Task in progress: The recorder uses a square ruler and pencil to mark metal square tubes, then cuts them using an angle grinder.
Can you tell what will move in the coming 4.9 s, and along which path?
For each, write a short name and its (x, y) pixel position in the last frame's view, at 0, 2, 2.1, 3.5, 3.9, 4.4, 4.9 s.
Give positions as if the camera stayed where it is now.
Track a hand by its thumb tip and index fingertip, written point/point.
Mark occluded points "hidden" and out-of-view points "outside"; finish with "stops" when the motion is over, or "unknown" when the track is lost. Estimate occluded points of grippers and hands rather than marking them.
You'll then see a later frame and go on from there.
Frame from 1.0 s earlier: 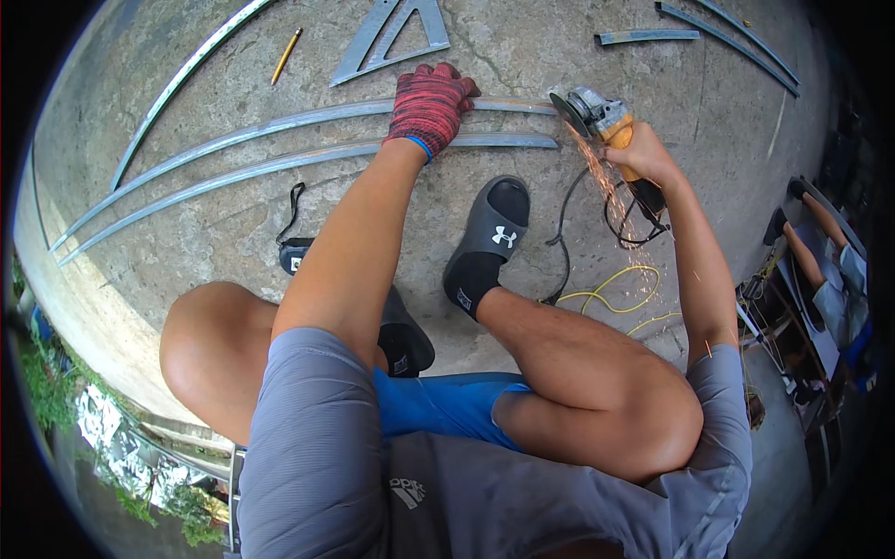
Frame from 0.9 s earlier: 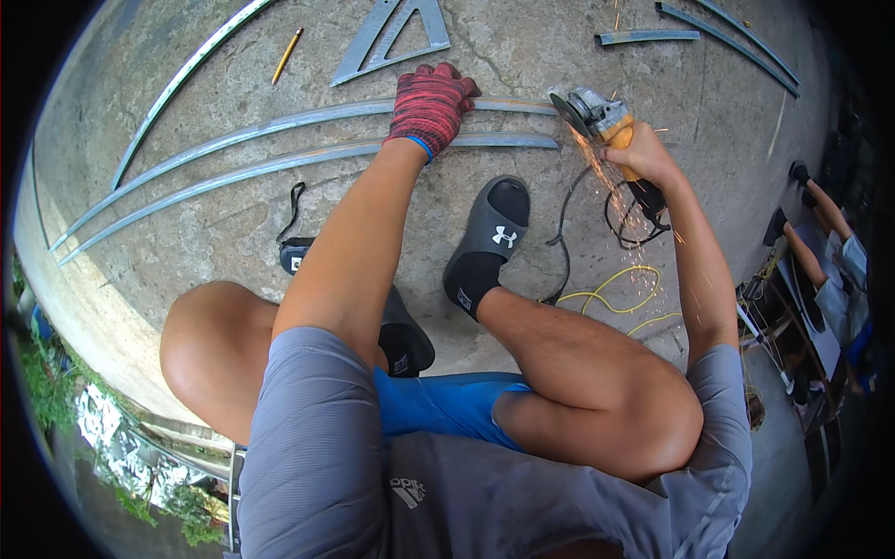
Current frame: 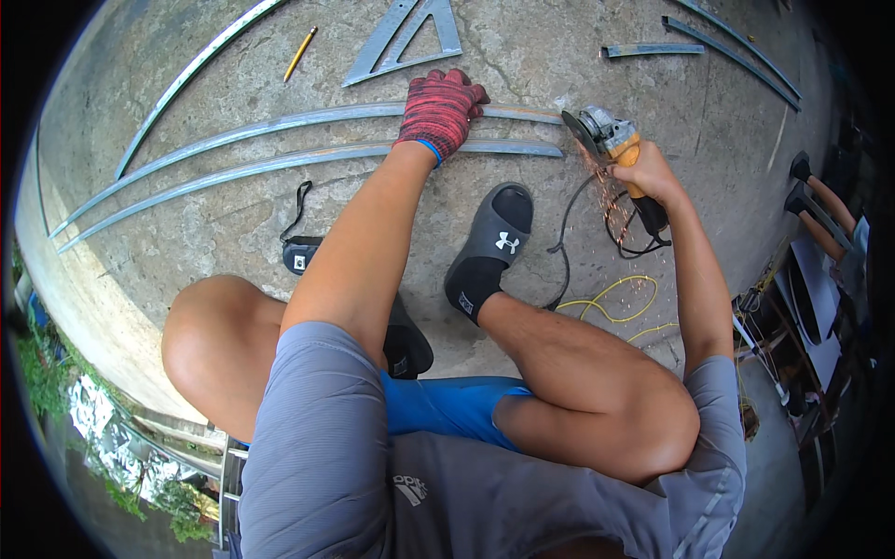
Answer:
orange and black angle grinder: (625, 155) (621, 147) (622, 147) (621, 146) (634, 160) (650, 195) (652, 212)
left hand: (476, 110)/(481, 100) (477, 110)/(480, 100) (477, 110)/(480, 99) (477, 111)/(480, 99) (472, 111)/(476, 100) (459, 113)/(458, 88) (471, 124)/(468, 96)
right hand: (614, 171)/(618, 163) (609, 162)/(616, 157) (609, 162)/(616, 157) (607, 161)/(613, 152) (615, 171)/(619, 165) (632, 196)/(635, 190) (638, 208)/(640, 198)

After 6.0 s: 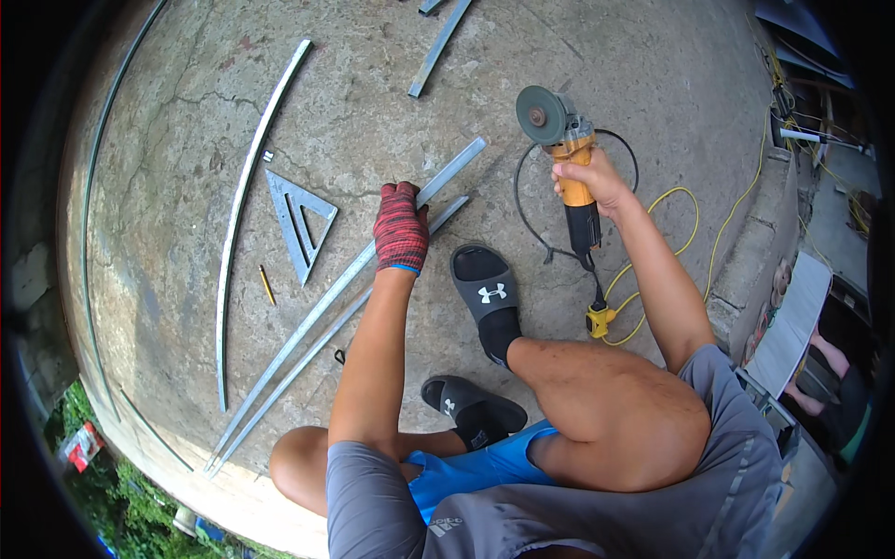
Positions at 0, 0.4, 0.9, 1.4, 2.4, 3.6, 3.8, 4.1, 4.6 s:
orange and black angle grinder: (572, 162) (557, 160) (544, 166) (556, 153) (546, 139) stops
long galvanized metal square tube: (338, 286) (352, 271) (354, 264) (364, 242) (355, 249) (353, 254) stops
left hand: (423, 209)/(414, 194) (439, 191)/(429, 174) (436, 192)/(433, 167) (447, 171)/(451, 140) (423, 181)/(448, 150) (427, 181)/(450, 149) stops
right hand: (555, 168)/(554, 160) (537, 163)/(538, 159) (521, 169)/(524, 169) (536, 155)/(539, 156) (525, 143)/(529, 144) stops

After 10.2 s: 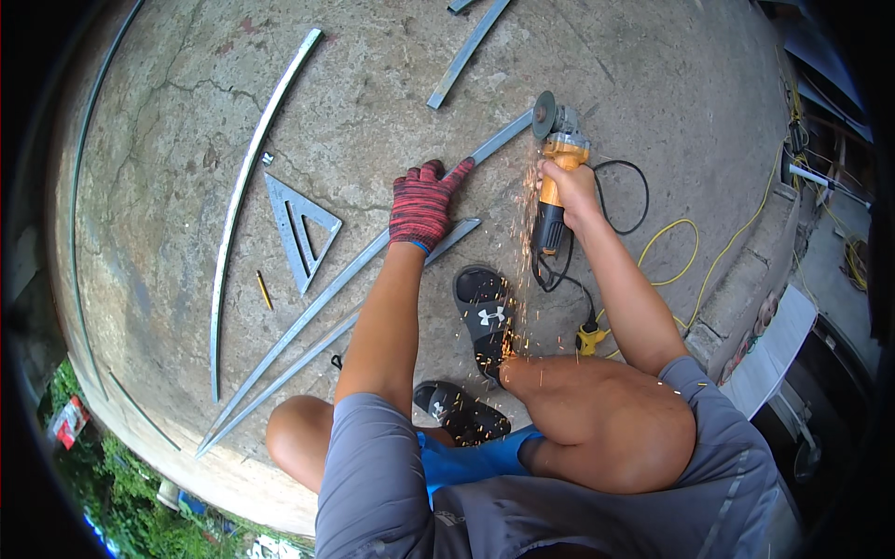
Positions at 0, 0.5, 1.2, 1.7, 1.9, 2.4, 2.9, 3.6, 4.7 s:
orange and black angle grinder: (559, 162) (559, 162) (588, 192) (556, 199) (545, 192) (539, 187) stops
long galvanized metal square tube: (350, 273) (349, 272) (334, 291) (316, 297) (317, 296) stops
left hand: (439, 198)/(464, 161) (441, 201)/(463, 161) (427, 213)/(426, 176) (395, 230)/(399, 201) (394, 230)/(404, 199) (385, 235)/(407, 198) (391, 226)/(407, 198) (393, 225)/(408, 199) (387, 232)/(409, 196)
right hand: (539, 164)/(542, 162) (537, 163)/(541, 163) (567, 194)/(570, 188) (534, 215)/(538, 204) (524, 211)/(530, 202) (519, 205)/(525, 195) stops

